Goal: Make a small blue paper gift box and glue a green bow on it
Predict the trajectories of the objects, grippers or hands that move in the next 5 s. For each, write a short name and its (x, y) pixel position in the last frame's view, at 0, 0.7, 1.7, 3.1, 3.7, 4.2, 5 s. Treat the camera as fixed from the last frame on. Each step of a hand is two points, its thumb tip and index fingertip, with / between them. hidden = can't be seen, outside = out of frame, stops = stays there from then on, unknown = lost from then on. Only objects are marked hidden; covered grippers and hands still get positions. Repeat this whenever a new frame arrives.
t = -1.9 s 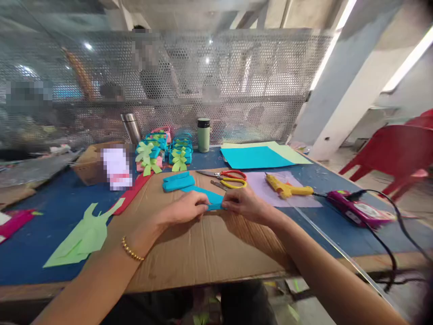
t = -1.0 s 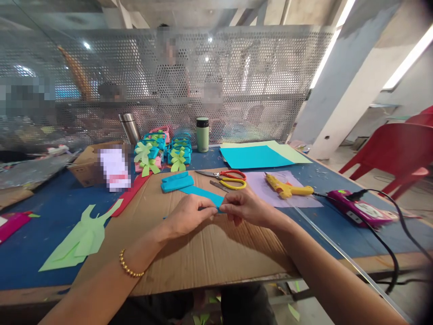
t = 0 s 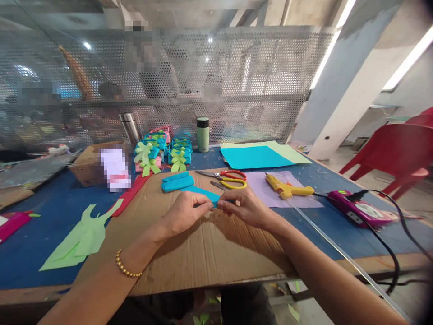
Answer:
narrow folded blue paper strip: (214, 204) (213, 211) (211, 216) (207, 207) (209, 205) (208, 209) (210, 213)
left hand: (212, 203)/(210, 216) (208, 211)/(203, 224) (205, 217)/(199, 227) (199, 206)/(194, 214) (198, 203)/(197, 208) (197, 210)/(202, 214) (198, 210)/(190, 219)
right hand: (216, 201)/(223, 212) (220, 209)/(228, 217) (220, 214)/(225, 221) (226, 209)/(237, 215) (227, 206)/(238, 213) (227, 209)/(238, 215) (227, 212)/(238, 218)

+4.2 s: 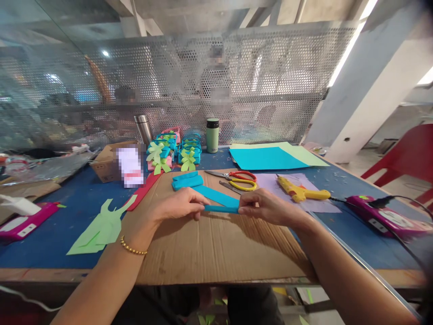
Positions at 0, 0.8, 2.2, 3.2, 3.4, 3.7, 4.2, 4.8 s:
narrow folded blue paper strip: (218, 209) (219, 213) (216, 215) (225, 217) (225, 218) (226, 217) (227, 217) (230, 215)
left hand: (207, 209)/(211, 213) (208, 209)/(200, 218) (198, 215)/(214, 213) (216, 217)/(221, 220) (216, 215)/(220, 218) (217, 216)/(219, 218) (215, 217)/(221, 219) (215, 216)/(221, 222)
right hand: (237, 210)/(248, 216) (236, 212)/(248, 219) (241, 209)/(251, 214) (237, 204)/(245, 212) (236, 204)/(244, 212) (242, 198)/(247, 206) (331, 194)/(331, 203) (301, 199)/(299, 190)

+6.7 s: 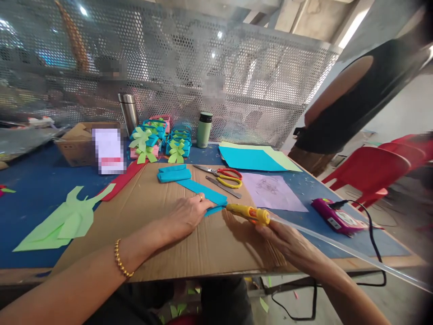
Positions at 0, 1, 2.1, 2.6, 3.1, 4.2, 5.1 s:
narrow folded blue paper strip: (211, 212) (211, 212) (211, 211) (209, 212) (207, 212) (196, 217) (189, 221)
yellow hot glue gun: (250, 214) (253, 212) (250, 213) (242, 219) (235, 221) (222, 225) (219, 225)
left hand: (206, 209)/(215, 209) (204, 210)/(214, 209) (205, 208)/(215, 208) (201, 211)/(202, 214) (198, 211)/(199, 216) (185, 224)/(196, 221) (165, 233)/(181, 222)
right hand: (254, 223)/(250, 225) (258, 222)/(260, 232) (253, 222)/(254, 232) (245, 229)/(240, 229) (238, 231)/(232, 231) (225, 237)/(221, 237) (221, 238)/(215, 230)

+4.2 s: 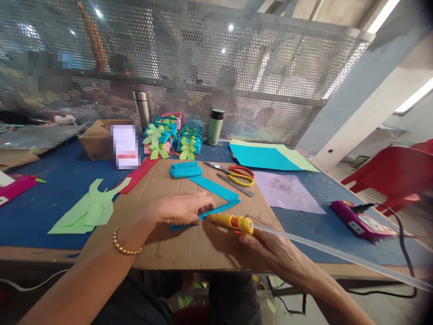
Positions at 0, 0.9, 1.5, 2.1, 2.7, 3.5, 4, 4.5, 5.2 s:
yellow hot glue gun: (234, 223) (232, 223) (219, 225) (210, 228) (206, 227) (207, 227) (210, 228) (215, 226) (289, 200)
left hand: (198, 220)/(209, 217) (179, 227)/(194, 217) (174, 229)/(190, 222) (175, 228)/(186, 223) (170, 229)/(185, 224) (168, 223)/(186, 221) (165, 223)/(186, 217) (157, 234)/(183, 227) (161, 232)/(180, 232)
right hand: (239, 234)/(233, 234) (235, 235)/(227, 228) (223, 238)/(215, 231) (215, 240)/(207, 233) (210, 241)/(204, 232) (210, 241)/(203, 230) (215, 243)/(207, 234) (219, 240)/(213, 234) (285, 216)/(283, 223)

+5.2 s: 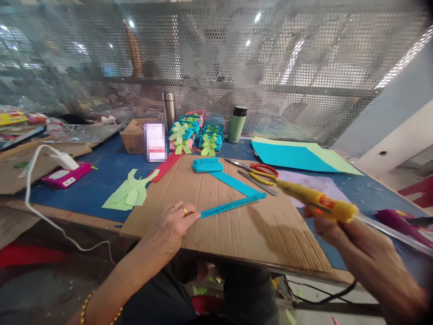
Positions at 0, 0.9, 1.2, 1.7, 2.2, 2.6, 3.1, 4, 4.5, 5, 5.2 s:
narrow folded blue paper strip: (230, 206) (223, 209) (220, 211) (225, 209) (238, 207) (248, 204) (246, 205) (236, 205) (230, 187) (235, 185) (236, 191)
yellow hot glue gun: (321, 202) (340, 214) stops
left hand: (186, 218)/(202, 222) (190, 211)/(202, 218) (189, 211)/(202, 219) (209, 210)/(221, 215) (218, 207)/(226, 214) (232, 206)/(246, 209) (234, 203)/(244, 212) (233, 200)/(236, 205) (233, 185)/(232, 190) (241, 180)/(237, 185) (242, 184)/(236, 190)
right hand: (315, 218)/(313, 226) (251, 202)/(238, 206) (246, 205)/(230, 212) (245, 206)/(231, 213) (260, 198)/(246, 203) (267, 187)/(253, 191) (272, 194)/(258, 200) (262, 195)/(262, 200) (274, 169)/(267, 172) (242, 177)/(245, 189) (246, 175)/(249, 187)

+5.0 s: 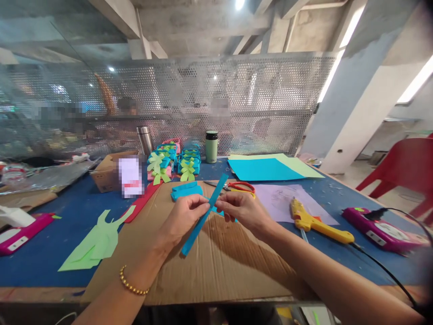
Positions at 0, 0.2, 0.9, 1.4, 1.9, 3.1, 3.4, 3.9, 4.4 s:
narrow folded blue paper strip: (206, 213) (208, 219) (225, 221) (235, 225) (231, 227) stops
yellow hot glue gun: (311, 222) (311, 222) (311, 222) (311, 222) (311, 222) (311, 204) (248, 234) (237, 236) (238, 236)
left hand: (213, 206)/(211, 211) (215, 210)/(211, 216) (214, 209)/(219, 209) (198, 241)/(206, 247) (196, 247)/(205, 251) (194, 240)/(202, 241) stops
right hand: (211, 204)/(219, 214) (214, 201)/(222, 212) (232, 213)/(244, 221) (241, 217)/(252, 228) (243, 216)/(252, 228) (316, 215)/(310, 218) (259, 246)/(258, 254) (247, 248)/(250, 258) (247, 247)/(251, 257)

